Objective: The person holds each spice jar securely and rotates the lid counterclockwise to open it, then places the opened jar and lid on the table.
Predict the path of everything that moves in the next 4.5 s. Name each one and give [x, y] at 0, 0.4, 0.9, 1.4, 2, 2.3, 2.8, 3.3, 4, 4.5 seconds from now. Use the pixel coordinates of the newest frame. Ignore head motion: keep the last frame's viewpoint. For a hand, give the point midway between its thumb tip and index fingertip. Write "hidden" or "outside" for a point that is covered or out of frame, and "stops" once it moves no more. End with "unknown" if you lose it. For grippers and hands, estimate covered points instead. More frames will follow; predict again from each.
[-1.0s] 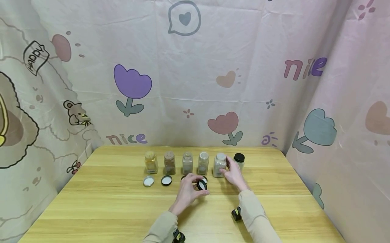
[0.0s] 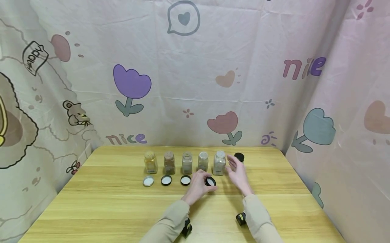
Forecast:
glass jar of beige spice: [238, 164] [238, 164] [238, 164] [238, 164] [238, 164] [237, 164] [237, 164] [237, 168] [237, 176] [235, 181]
black lid with white liner: [239, 157] [239, 157] [239, 157] [239, 157] [239, 157] [239, 157] [239, 158] [239, 161] [239, 168] [237, 174]
left hand: [211, 184] [215, 182] [215, 181] [214, 182] [213, 181] [208, 181] [196, 180] [191, 179] [186, 176] [186, 177]
right hand: [223, 162] [234, 159] [246, 156] [243, 155] [237, 159] [236, 159] [234, 164] [234, 167] [234, 176] [233, 181]

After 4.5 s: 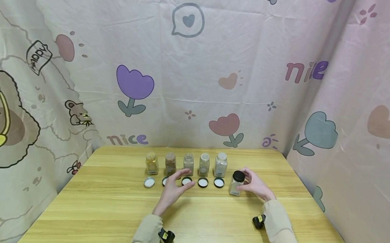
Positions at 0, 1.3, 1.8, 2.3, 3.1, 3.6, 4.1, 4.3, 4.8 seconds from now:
glass jar of beige spice: [236, 184] [208, 193] [198, 195] stops
black lid with white liner: [239, 176] [210, 185] [199, 186] stops
left hand: [188, 178] [189, 181] [192, 183] [198, 185] [199, 186] stops
right hand: [234, 184] [205, 193] [194, 194] stops

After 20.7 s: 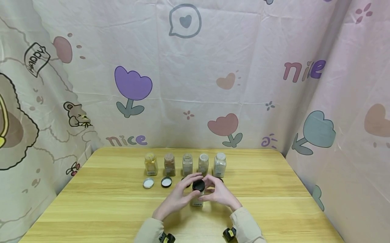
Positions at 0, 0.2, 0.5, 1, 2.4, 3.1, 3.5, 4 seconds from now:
glass jar of beige spice: [198, 195] [198, 195] [198, 195] [198, 195] [216, 199] [231, 194] [236, 187] [240, 174]
black lid with white liner: [199, 186] [199, 185] [199, 185] [197, 182] [195, 184] [198, 192] [199, 195] [203, 195]
left hand: [198, 186] [197, 187] [199, 187] [197, 182] [196, 185] [198, 195] [200, 199] [205, 198]
right hand: [195, 194] [196, 195] [196, 194] [196, 195] [215, 199] [229, 195] [236, 188] [239, 173]

